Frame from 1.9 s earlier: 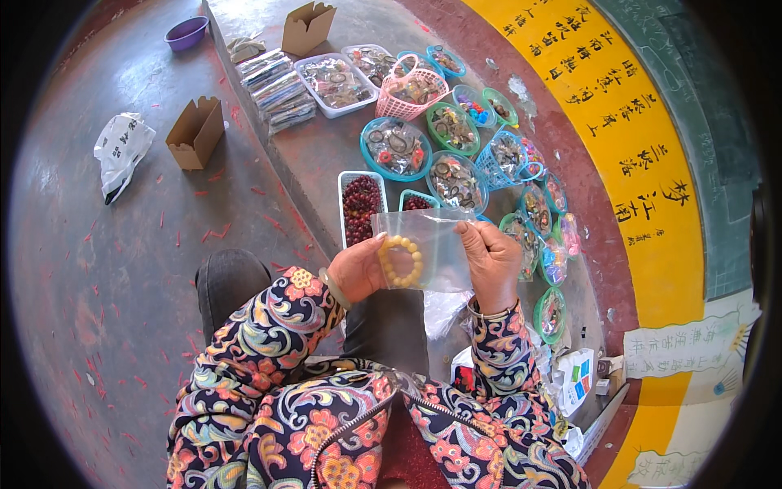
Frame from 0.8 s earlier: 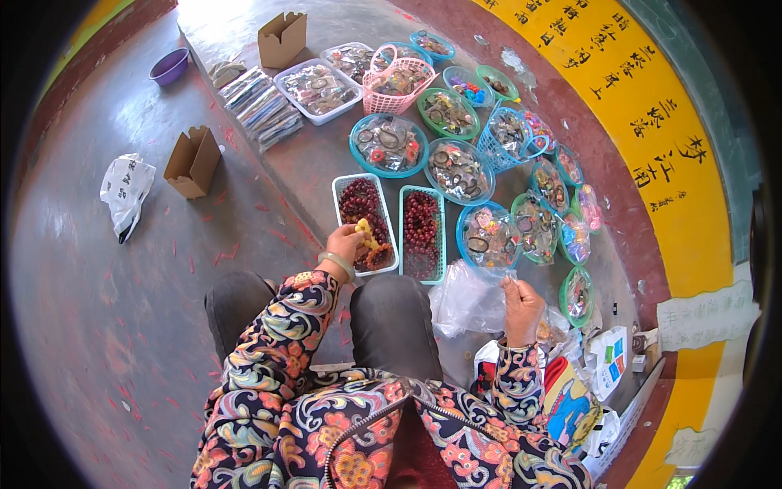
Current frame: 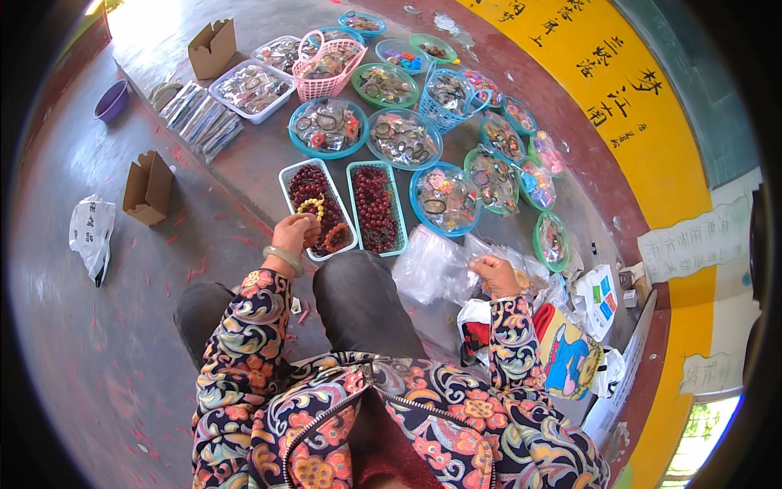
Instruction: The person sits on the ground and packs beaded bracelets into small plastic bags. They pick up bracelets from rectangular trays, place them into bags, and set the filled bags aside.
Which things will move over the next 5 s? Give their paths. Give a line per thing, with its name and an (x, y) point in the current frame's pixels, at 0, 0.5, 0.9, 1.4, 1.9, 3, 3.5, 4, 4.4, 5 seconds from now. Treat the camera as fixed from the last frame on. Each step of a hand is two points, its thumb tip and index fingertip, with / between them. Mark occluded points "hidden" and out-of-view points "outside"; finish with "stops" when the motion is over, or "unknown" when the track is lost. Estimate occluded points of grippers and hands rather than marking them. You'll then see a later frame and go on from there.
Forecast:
clear zip bag: (458, 264) (445, 276) (455, 252) (425, 264) (421, 262) stops
left hand: (306, 217)/(313, 215) (281, 215)/(292, 212) (280, 215)/(290, 213) (281, 219)/(290, 217) (281, 221)/(291, 219) (290, 229)/(298, 229) (293, 234)/(301, 235) (293, 236)/(301, 237) (284, 229)/(291, 230) (256, 235)/(260, 236)
right hand: (474, 263)/(472, 265) (469, 279)/(466, 275) (451, 277)/(450, 274) (422, 293)/(424, 289) (422, 287)/(420, 291) (403, 266)/(417, 246) (398, 267)/(411, 247) unknown

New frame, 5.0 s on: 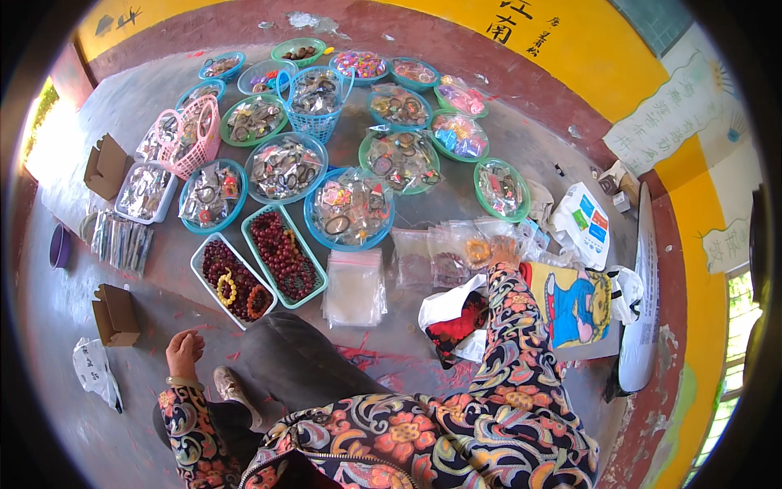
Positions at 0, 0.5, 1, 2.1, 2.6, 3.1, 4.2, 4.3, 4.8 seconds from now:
brown wooden bead bracelet: hidden hidden (359, 288) (243, 338) (217, 361) (223, 343) (220, 349) (219, 350) (194, 327)
clear zip bag: hidden (503, 238) (337, 274) (233, 345) (218, 346) (228, 330) (291, 296) (291, 296) (300, 300)
left hand: (189, 334)/(194, 332) (199, 332)/(204, 330) (225, 321)/(241, 311) (199, 343)/(228, 326) (195, 345)/(214, 336) (205, 330)/(221, 319) (220, 354)/(235, 349) (221, 354)/(235, 351) (203, 320)/(212, 323)
right hand: (496, 252)/(500, 255) (501, 239)/(506, 242) (376, 256)/(349, 257) (242, 307)/(243, 299) (209, 308)/(217, 299) (230, 291)/(234, 284) (313, 254)/(316, 251) (312, 255)/(315, 252) (325, 257)/(327, 255)

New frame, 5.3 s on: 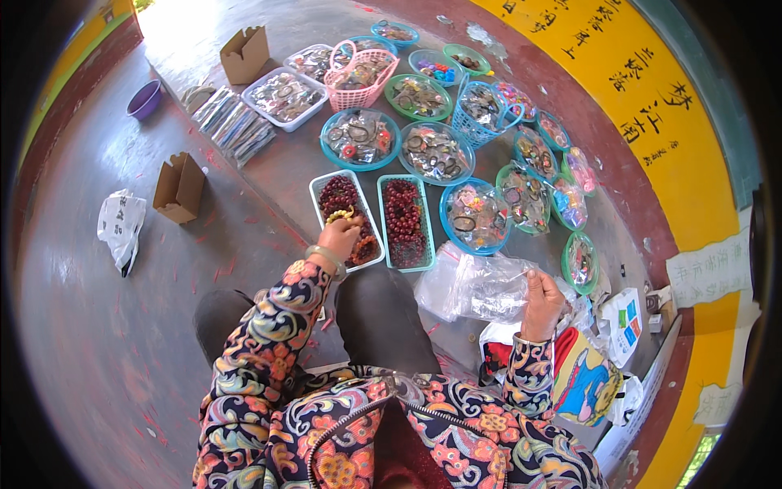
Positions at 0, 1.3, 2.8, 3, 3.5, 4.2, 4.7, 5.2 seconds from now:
brown wooden bead bracelet: (356, 229) (410, 246) stops
clear zip bag: (491, 286) (483, 273) (449, 282) stops
clear zip bag: hidden hidden (548, 296) (548, 296) (548, 296) (548, 296) (548, 296) (564, 301)
left hand: (357, 227)/(358, 232) (326, 225)/(329, 229) (328, 240)/(329, 240) (327, 247)/(328, 246) (335, 260)/(335, 256) (323, 247)/(325, 244) (313, 260)/(312, 256) (336, 253)/(336, 250)
right hand: (531, 273)/(526, 273) (496, 286)/(497, 279) (437, 281)/(450, 261) (427, 282)/(440, 262) (423, 282)/(437, 263) (515, 294)/(517, 288) (534, 304)/(537, 301) (564, 304)/(566, 304)

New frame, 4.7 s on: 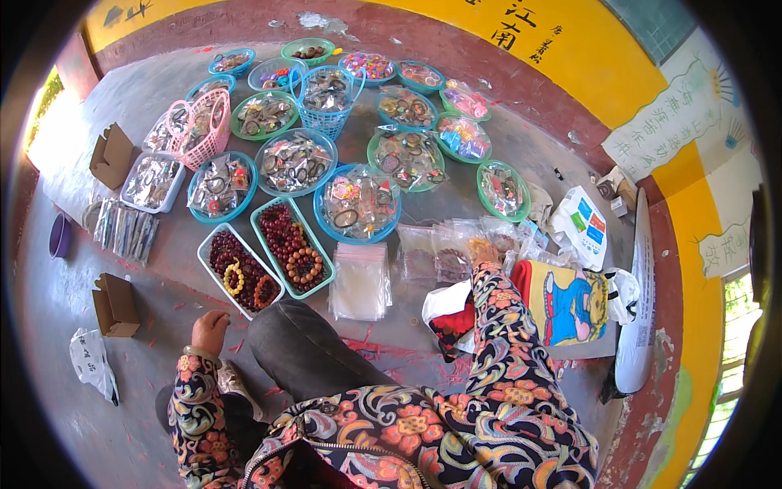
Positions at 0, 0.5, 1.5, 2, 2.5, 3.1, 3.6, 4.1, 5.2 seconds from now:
amber orange bead bracelet: (480, 249) (496, 248) (241, 334) (234, 345) (223, 350) (243, 317) (266, 267) (292, 245) (292, 245)
clear zip bag: (480, 242) (501, 241) (234, 327) (226, 333) (224, 332) (304, 292) (362, 274) (361, 268) (371, 269)
left hand: (225, 319)/(225, 316) (240, 304)/(241, 301) (219, 324)/(230, 311) (211, 318)/(233, 305) (214, 316)/(237, 305) (242, 310)/(244, 308) (268, 262)/(269, 261) (262, 265)/(267, 265) (230, 295)/(240, 295)
right hand: (476, 254)/(478, 249) (506, 241)/(509, 240) (262, 286)/(253, 286) (231, 296)/(240, 292) (212, 306)/(221, 302) (337, 248)/(341, 249) (384, 258)/(388, 262) (382, 258)/(384, 262) (382, 298)/(379, 296)

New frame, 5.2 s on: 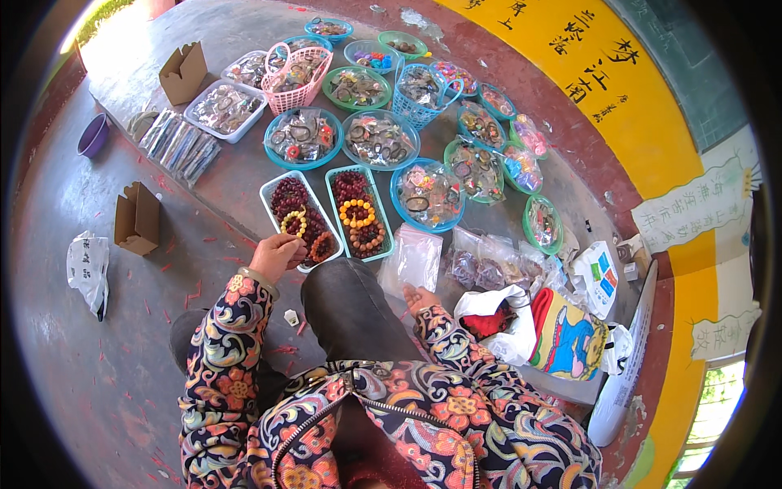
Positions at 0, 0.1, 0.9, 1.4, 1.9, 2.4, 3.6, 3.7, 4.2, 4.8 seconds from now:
cream bead bracelet: hidden hidden hidden hidden hidden hidden (514, 269) (519, 265) (470, 246) (400, 256)
clear zip bag: hidden hidden hidden hidden hidden hidden (519, 262) (521, 255) (462, 238) (370, 253)
left hand: (295, 240)/(303, 243) (295, 240)/(302, 243) (301, 244)/(307, 246) (301, 254)/(305, 256) (304, 262)/(307, 264) (313, 252)/(316, 250) (378, 292)/(383, 278) (379, 292)/(384, 278) (370, 287)/(371, 271) (329, 247)/(353, 246)
right hand: (417, 289)/(413, 286) (414, 289)/(408, 287) (412, 271)/(417, 252) (390, 273)/(400, 249) (387, 272)/(396, 248) (415, 266)/(419, 253) (514, 264)/(517, 264) (523, 258)/(525, 261) (485, 231)/(477, 231) (421, 226)/(410, 233)

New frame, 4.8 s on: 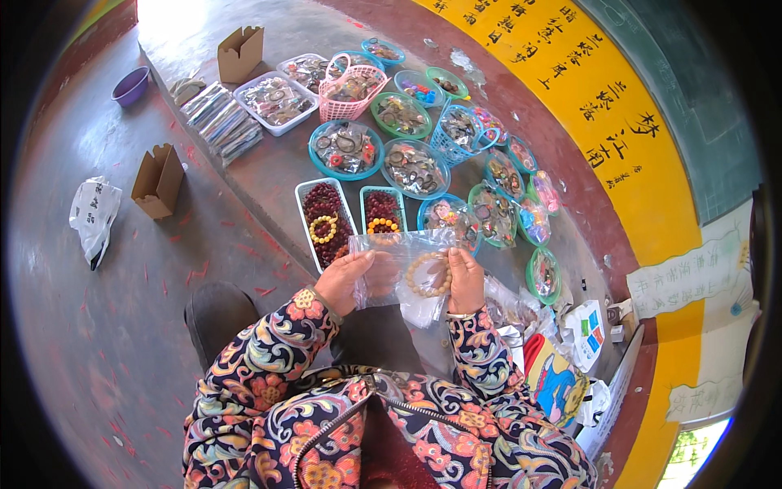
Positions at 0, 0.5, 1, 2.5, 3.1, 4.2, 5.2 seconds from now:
cream bead bracelet: (429, 275) (405, 265) (370, 269) (348, 251) (348, 252) (348, 256) (347, 260)
clear zip bag: (402, 268) (389, 253) (396, 251) (422, 288) stops
left hand: (368, 253)/(388, 257) (355, 248)/(383, 250) (357, 247)/(374, 247) (332, 236)/(348, 240) (333, 236)/(348, 240) (333, 241)/(348, 245) (332, 244)/(347, 248)
right hand: (452, 252)/(440, 256) (436, 229)/(438, 230) (430, 222)/(432, 223) (419, 314)/(413, 311) (420, 311)/(404, 318) (413, 277)/(424, 260) (405, 281)/(419, 262)

